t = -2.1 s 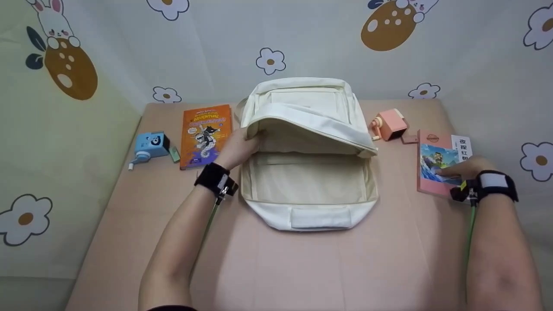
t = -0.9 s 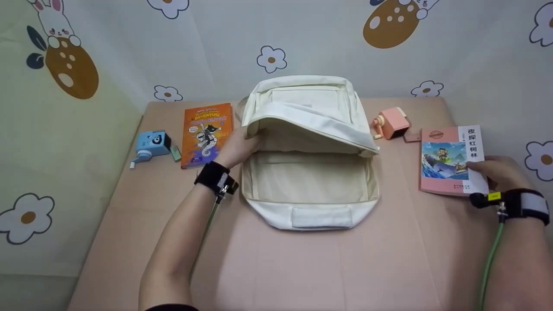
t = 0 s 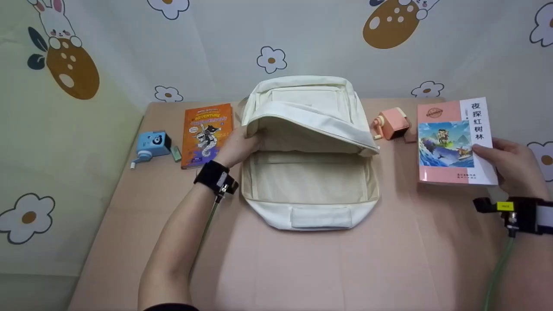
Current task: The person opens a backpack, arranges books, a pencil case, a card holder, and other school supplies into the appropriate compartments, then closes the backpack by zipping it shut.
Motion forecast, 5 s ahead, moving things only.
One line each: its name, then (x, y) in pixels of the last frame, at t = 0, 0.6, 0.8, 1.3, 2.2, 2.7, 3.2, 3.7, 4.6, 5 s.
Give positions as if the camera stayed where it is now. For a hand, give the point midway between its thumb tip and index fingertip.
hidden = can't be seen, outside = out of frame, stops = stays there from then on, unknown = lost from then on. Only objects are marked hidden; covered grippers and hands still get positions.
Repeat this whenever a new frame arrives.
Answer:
cream white backpack: (309, 153) (309, 153) (305, 153) (311, 147) stops
pink and white illustrated book: (455, 143) (397, 140) (367, 159) (318, 206) (321, 170) (314, 163) stops
left hand: (263, 132) (263, 126) stops
right hand: (471, 144) (415, 137) (383, 151) (328, 193) (330, 164) (326, 150) (326, 147) (335, 150) (371, 138) (360, 138)

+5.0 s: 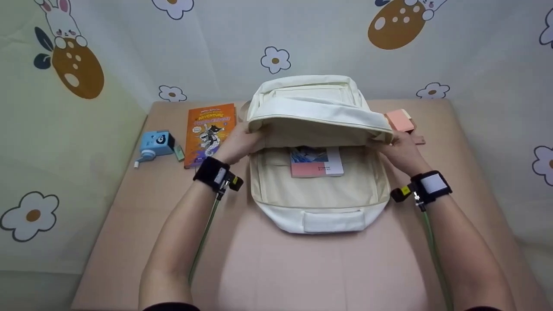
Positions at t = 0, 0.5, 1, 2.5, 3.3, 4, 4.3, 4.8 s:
orange adventure book: (210, 135) (210, 135) (210, 135) (212, 135) (217, 142) stops
left hand: (268, 125) (265, 122) (265, 124) (198, 141) (222, 155) (210, 172) (203, 167) (203, 165)
right hand: (364, 139) (362, 127) (359, 126) stops

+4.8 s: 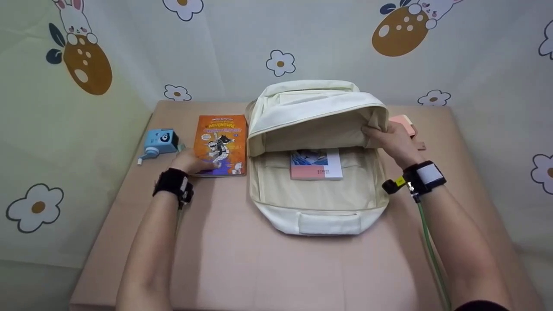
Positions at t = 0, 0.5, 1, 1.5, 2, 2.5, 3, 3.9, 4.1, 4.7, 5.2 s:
cream white backpack: (316, 148) (317, 148) (316, 148) (317, 148) (317, 149) (305, 130) (315, 146) stops
orange adventure book: (220, 145) (219, 143) (218, 139) (212, 114) (256, 117) (318, 193) (313, 196) (310, 171) (310, 166) (310, 161) (309, 161)
left hand: (206, 164) (195, 158) (194, 150) (184, 133) (216, 134) (276, 186) (282, 194) (286, 173) (286, 168) (286, 154) (282, 161)

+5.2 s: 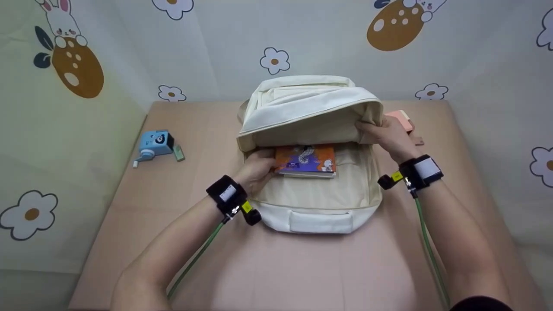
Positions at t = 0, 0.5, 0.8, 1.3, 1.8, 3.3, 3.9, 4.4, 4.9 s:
cream white backpack: (309, 144) (310, 145) (310, 145) (310, 146) (310, 149) (309, 154) stops
left hand: (279, 160) (279, 163) (266, 170) (247, 138) (250, 148) (255, 181) (255, 189) (256, 191) (249, 185)
right hand: (352, 126) (353, 126) (354, 126) (353, 125) (356, 135) (372, 190) (367, 198) (362, 206) (358, 207)

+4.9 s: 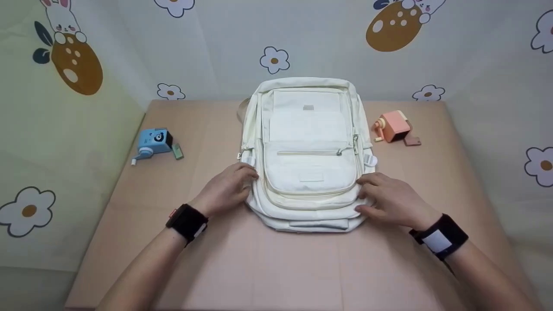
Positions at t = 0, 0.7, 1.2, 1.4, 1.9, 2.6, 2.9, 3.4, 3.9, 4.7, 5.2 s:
left hand: (248, 183) (237, 158) (237, 160) (236, 161) (238, 159) (236, 160) (235, 161) (233, 166) (233, 174) (233, 174) (233, 184)
right hand: (357, 206) (283, 177) (254, 180) (250, 190) (252, 197) (253, 204) (256, 208) (256, 209) (257, 209) (273, 218) (275, 217)

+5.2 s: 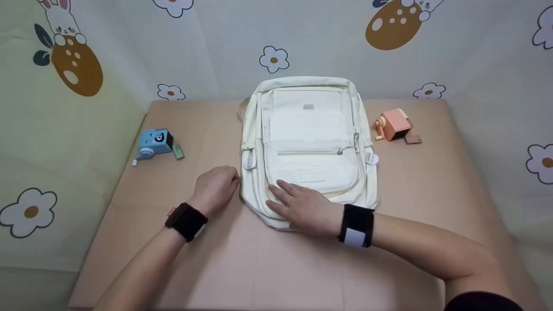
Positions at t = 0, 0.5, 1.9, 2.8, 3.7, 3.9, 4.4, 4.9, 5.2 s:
left hand: (234, 183) (234, 193) (235, 197) (238, 206) (240, 206) (242, 210) (255, 216) stops
right hand: (275, 217) (275, 217) (297, 219) (300, 215) (304, 201) (304, 201) (303, 203) (318, 207) (336, 209)

